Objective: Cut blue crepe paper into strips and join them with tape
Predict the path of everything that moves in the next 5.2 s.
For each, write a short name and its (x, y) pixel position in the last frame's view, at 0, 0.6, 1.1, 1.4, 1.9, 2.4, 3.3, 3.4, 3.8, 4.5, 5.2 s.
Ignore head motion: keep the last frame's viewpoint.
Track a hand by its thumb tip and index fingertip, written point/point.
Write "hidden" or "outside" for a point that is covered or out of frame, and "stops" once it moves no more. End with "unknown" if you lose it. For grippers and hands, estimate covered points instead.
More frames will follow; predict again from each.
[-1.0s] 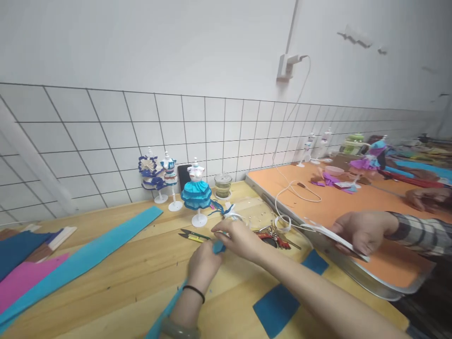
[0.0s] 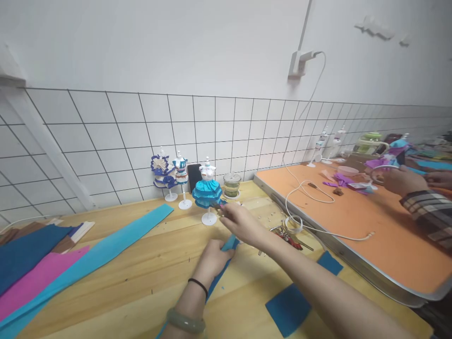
two-tone blue crepe paper strip: (215, 278) (203, 283) (197, 290) (197, 290) (200, 289) (197, 290) (194, 296) (193, 296) (191, 298) stops
yellow and black thread snips: (220, 207) (250, 234) (242, 234) (244, 233) (244, 233) (241, 235) (236, 255) (236, 255) stops
left hand: (234, 251)/(231, 258) (228, 245)/(218, 254) (224, 247)/(211, 253) (225, 248)/(212, 253) (226, 250)/(216, 255) (224, 248)/(213, 254) (216, 244)/(204, 248) (215, 244)/(203, 248) (214, 244)/(200, 250) stops
right hand: (219, 221)/(218, 217) (243, 242)/(240, 239) (237, 240)/(238, 238) (240, 241)/(243, 242) (240, 240)/(244, 240) (241, 231)/(243, 249) (231, 242)/(230, 257) (231, 242)/(229, 257) stops

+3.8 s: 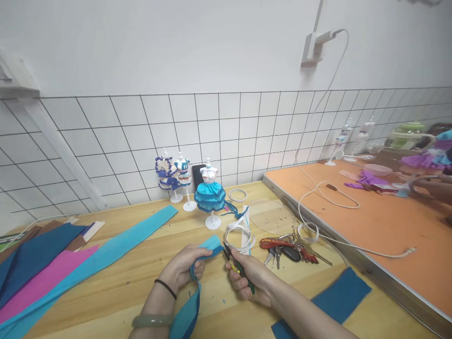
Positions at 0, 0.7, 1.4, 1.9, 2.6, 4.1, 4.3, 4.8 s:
two-tone blue crepe paper strip: (188, 311) (186, 313) (187, 312) (185, 314) (188, 307) (208, 302) (202, 308) (171, 309)
yellow and black thread snips: (237, 266) (234, 264) (235, 264) (236, 264) (242, 256) (257, 241) (258, 239) (276, 203)
thin white tape roll: (238, 237) (238, 237) (238, 237) (238, 237) (238, 237) (236, 251) (241, 254) (255, 212)
left hand: (214, 252)/(200, 257) (212, 251)/(199, 254) (212, 253)/(198, 256) (212, 253)/(199, 257) (215, 241)/(206, 248) (239, 261)/(249, 262) (237, 267)/(245, 266) (196, 248)/(207, 247)
right hand: (232, 249)/(229, 267) (230, 246)/(227, 266) (231, 247)/(230, 264) (231, 246)/(230, 264) (239, 242)/(236, 260) (245, 259)/(250, 248) (249, 257)/(256, 247) (264, 208)/(263, 209)

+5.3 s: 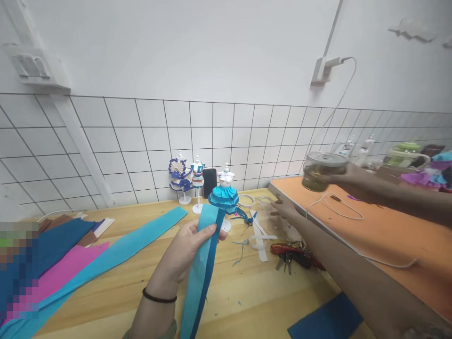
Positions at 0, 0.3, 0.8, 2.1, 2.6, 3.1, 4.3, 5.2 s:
two-tone blue crepe paper strip: (198, 278) (201, 282) (210, 290) (248, 322) (296, 316) outside (144, 267) (170, 272)
yellow and black thread snips: (280, 221) (276, 227) (246, 288) (258, 284) (258, 284) (258, 284) (258, 284) (243, 286)
left hand: (218, 225)/(222, 228) (223, 224)/(225, 228) (239, 236)/(238, 238) (292, 324)/(282, 292) outside unknown
right hand: (270, 200)/(270, 198) (269, 232)/(269, 233) (252, 300)/(249, 297) (294, 221)/(286, 223) (332, 159)/(327, 165) (226, 123)/(232, 132) (180, 269)/(184, 251) (253, 295)/(240, 296)

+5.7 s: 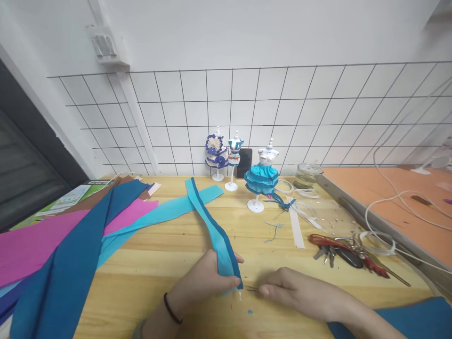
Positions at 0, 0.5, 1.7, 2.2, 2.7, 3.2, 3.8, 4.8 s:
two-tone blue crepe paper strip: (214, 231) (218, 236) (214, 239) (210, 231) (211, 230) (215, 234) (222, 236) (217, 234)
yellow and black thread snips: (255, 289) hidden (257, 312) (267, 255) (263, 259) (251, 266) (264, 266) (288, 192)
left hand: (239, 283)/(239, 262) (245, 298)/(247, 272) (246, 291)/(244, 266) (244, 262)/(241, 259) (245, 261)/(244, 255) (254, 275)/(255, 268) (262, 288)/(258, 284) unknown

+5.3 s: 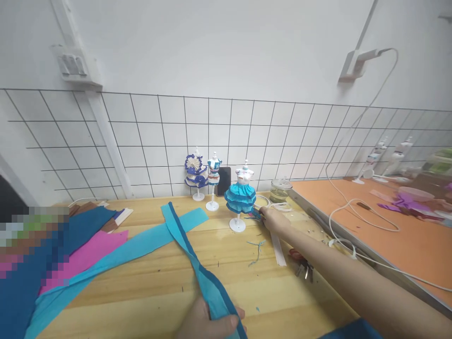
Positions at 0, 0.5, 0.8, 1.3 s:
yellow and black thread snips: (260, 213) (262, 214) (266, 205) (276, 222)
short dark blue crepe paper strip: (351, 331) (306, 295) (252, 234) (256, 236)
right hand: (260, 220)/(260, 214) (261, 219)/(261, 214) (262, 213)/(262, 209) (272, 226)/(271, 222)

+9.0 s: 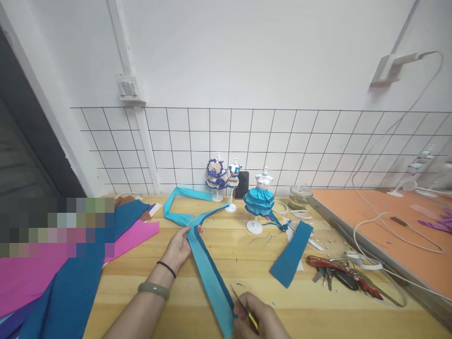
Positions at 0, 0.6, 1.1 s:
two-tone blue crepe paper strip: (201, 254) (208, 243) (206, 245)
yellow and black thread snips: (247, 314) (256, 278) (261, 277)
left hand: (192, 228)/(197, 225) (237, 271)/(236, 265) (240, 278)/(241, 272)
right hand: (238, 324)/(242, 322) (244, 285)/(245, 288) (247, 279)/(249, 287)

